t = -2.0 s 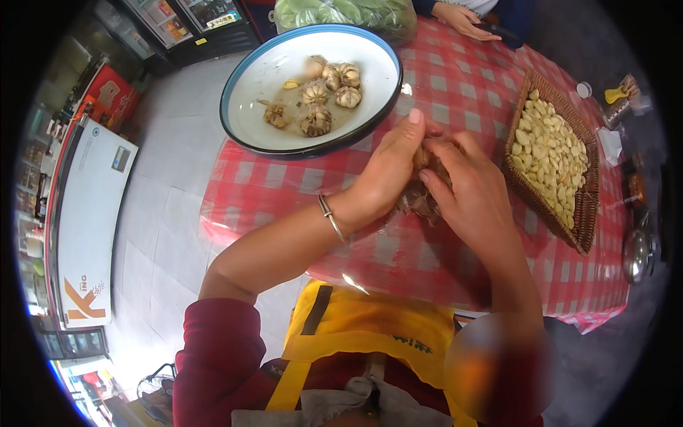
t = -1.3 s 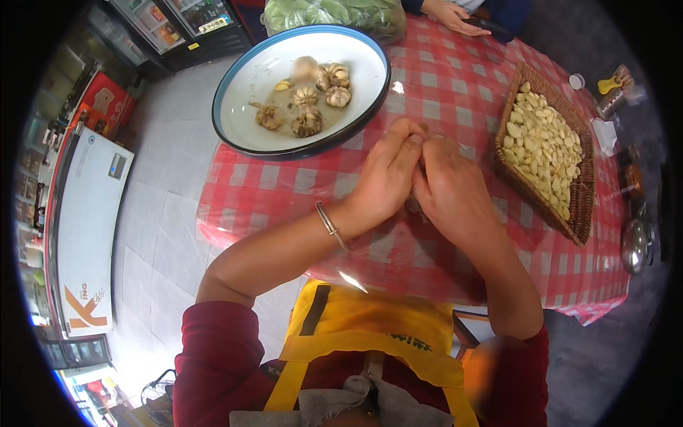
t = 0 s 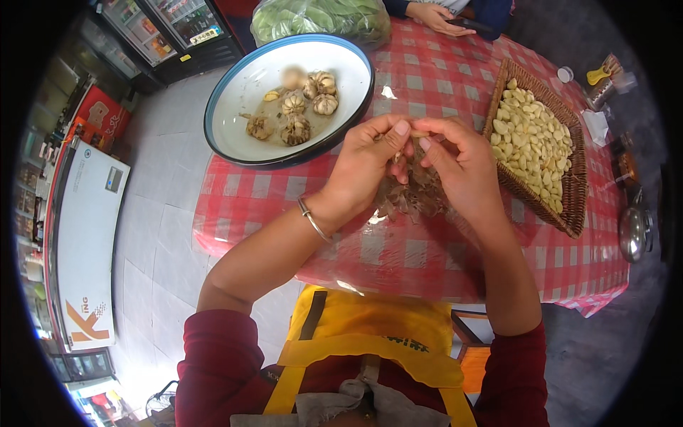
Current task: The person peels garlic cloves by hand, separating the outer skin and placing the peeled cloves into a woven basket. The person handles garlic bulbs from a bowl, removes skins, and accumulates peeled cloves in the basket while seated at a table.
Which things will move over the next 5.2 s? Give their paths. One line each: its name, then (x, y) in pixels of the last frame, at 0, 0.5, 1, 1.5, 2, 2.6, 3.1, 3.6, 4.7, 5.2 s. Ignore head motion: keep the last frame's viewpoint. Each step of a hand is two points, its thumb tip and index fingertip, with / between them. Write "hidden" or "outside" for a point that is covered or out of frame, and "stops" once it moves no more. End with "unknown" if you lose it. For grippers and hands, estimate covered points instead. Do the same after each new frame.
slender garlic clove: (417, 133) (420, 142) (413, 139) (416, 154) (418, 136) (406, 126) (408, 128) (411, 137) (409, 126) (421, 135)
left hand: (406, 125)/(418, 135) (415, 143)/(416, 138) (414, 144)/(413, 137) (412, 162)/(413, 153) (414, 139)/(420, 128) (402, 124)/(418, 126) (404, 126)/(417, 125) (403, 126)/(415, 128) (396, 118)/(410, 134) (408, 130)/(407, 143)
right hand: (426, 140)/(419, 124) (427, 149)/(426, 149) (422, 142)/(419, 145) (431, 159)/(436, 159) (422, 143)/(428, 148) (438, 144)/(436, 153) (420, 137)/(419, 139) (423, 149)/(424, 146) (433, 142)/(437, 141) (427, 141)/(429, 130)

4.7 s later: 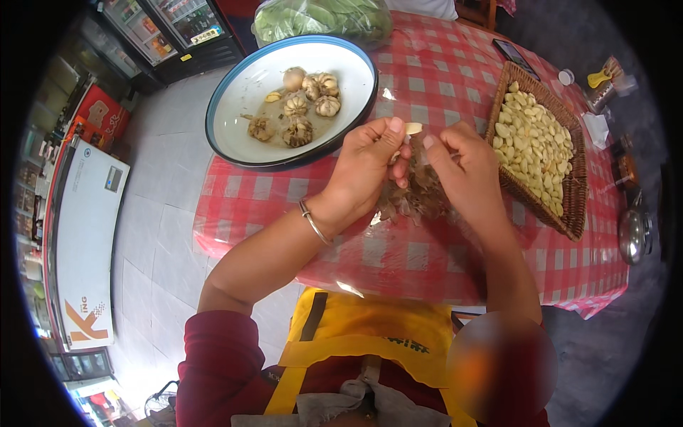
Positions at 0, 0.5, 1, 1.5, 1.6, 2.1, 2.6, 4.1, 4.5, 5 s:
slender garlic clove: (412, 128) (424, 138) hidden hidden hidden hidden hidden hidden hidden hidden
plump garlic clove: hidden hidden (394, 153) (411, 143) (420, 130) (416, 136) (410, 139) (415, 140) (420, 150) (419, 140)
left hand: (399, 121)/(413, 136) (411, 132)/(410, 145) (388, 114)/(415, 137) (402, 124)/(421, 132) (408, 127)/(420, 133) (410, 130)/(417, 133) (417, 151)/(417, 132) (411, 138)/(417, 133) (417, 148)/(425, 142) (423, 143)/(428, 134)
right hand: (436, 144)/(440, 144) (430, 144)/(433, 133) (474, 125)/(485, 101) (429, 148)/(428, 136) (441, 138)/(440, 131) (439, 136)/(437, 133) (427, 146)/(426, 130) (428, 145)/(425, 155) (431, 151)/(432, 157) (429, 144)/(429, 153)

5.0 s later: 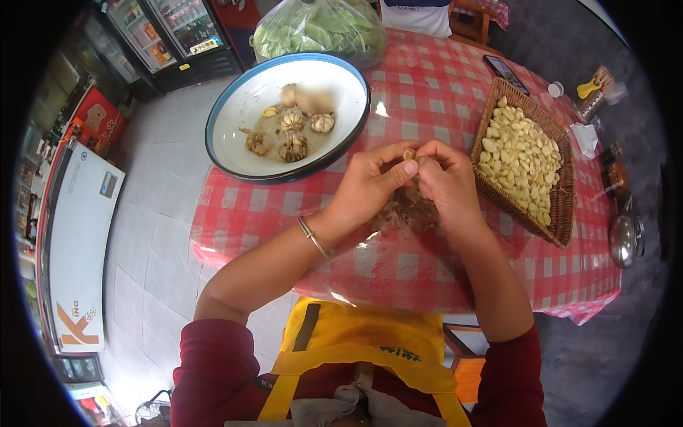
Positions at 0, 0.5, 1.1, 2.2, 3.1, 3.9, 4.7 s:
plump garlic clove: (410, 156) (398, 146) (405, 160) (413, 164) (405, 164) (396, 155) (402, 166)
left hand: (413, 158)/(419, 149) (400, 142)/(410, 139) (415, 173)/(412, 153) (418, 176)/(418, 154) (408, 170)/(410, 150) (405, 156)/(400, 149) (411, 169)/(407, 162)
right hand: (419, 160)/(419, 168) (442, 157)/(437, 164) (424, 162)/(424, 155) (426, 164)/(426, 167) (415, 164)/(412, 169) (408, 168)/(403, 163) (412, 176)/(414, 175)

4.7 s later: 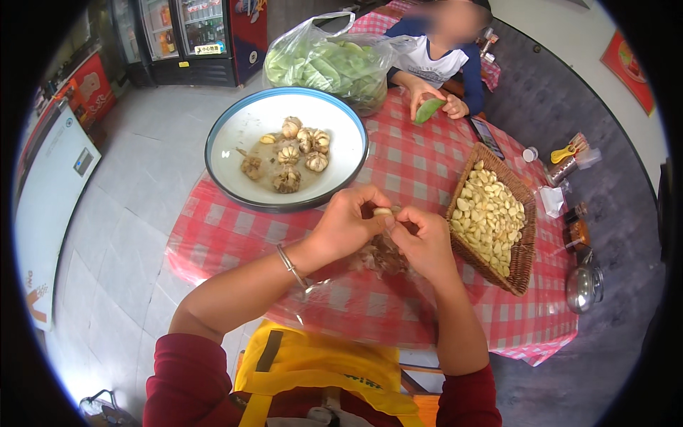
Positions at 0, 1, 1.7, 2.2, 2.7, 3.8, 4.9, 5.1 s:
plump garlic clove: (383, 213) (391, 203) (389, 203) (391, 209) (389, 208) (394, 207) (397, 205) (401, 204)
left hand: (391, 218)/(389, 211) (383, 190)/(393, 206) (384, 188)/(391, 208) (385, 190)/(390, 212) (386, 188)/(389, 212) (383, 191)/(382, 217) (392, 205)/(395, 217) (393, 205)/(394, 218)
right hand: (391, 224)/(392, 223) (405, 220)/(408, 227) (401, 215)/(402, 216) (397, 219)/(401, 221) (401, 229)/(415, 234) (392, 219)/(401, 200) stops

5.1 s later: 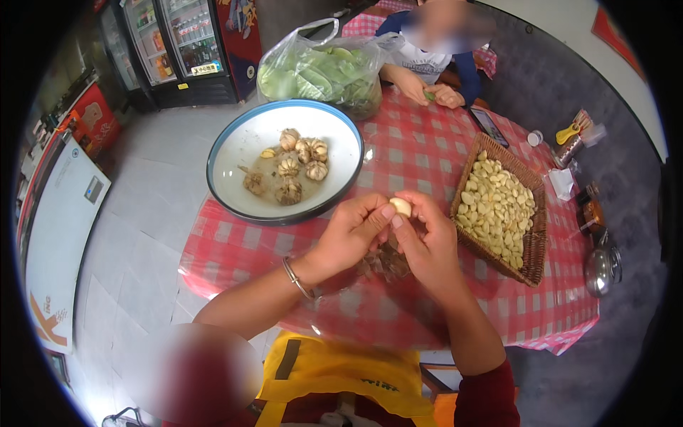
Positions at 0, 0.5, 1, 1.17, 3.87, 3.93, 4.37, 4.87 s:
left hand: (392, 208)/(395, 220) (387, 204)/(383, 208) (391, 210)/(387, 211) (392, 213)/(388, 214) (393, 226)/(387, 228) (391, 225)/(385, 228) (394, 226)/(390, 228) (400, 228)/(396, 230)
right hand: (397, 219)/(399, 200) (506, 173)/(514, 162) (440, 195)/(448, 207) (434, 202)/(440, 210) unknown

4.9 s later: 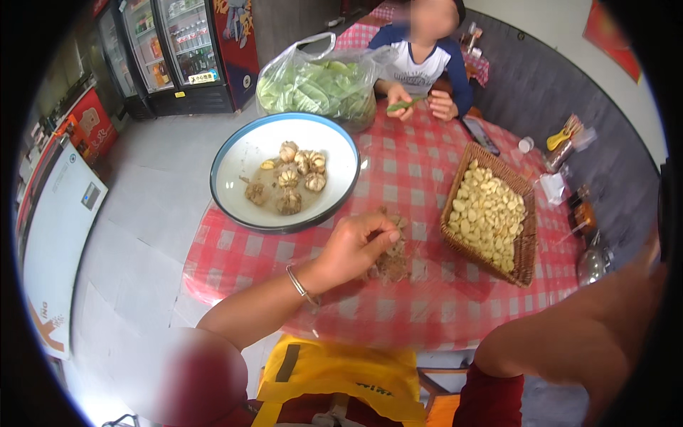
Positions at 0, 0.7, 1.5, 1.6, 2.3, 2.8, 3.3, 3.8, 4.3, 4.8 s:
whole garlic bulb: (315, 181) (315, 181) (323, 160) (320, 164) (313, 193) stops
yellowish garlic clove: (268, 164) (268, 164) (268, 164) (268, 164) (326, 143) (390, 125) hidden hidden hidden hidden
unpeeled garlic clove: hidden hidden hidden hidden hidden hidden hidden hidden (410, 176) (382, 209)
left hand: (395, 233)/(392, 235) (400, 232)/(399, 231) (402, 239)/(401, 238) (402, 239)/(400, 238) (404, 251)/(410, 240) (407, 246)/(404, 244) (405, 239)/(400, 239) (403, 251)/(407, 246) (396, 208)/(399, 205) (380, 206)/(383, 209)

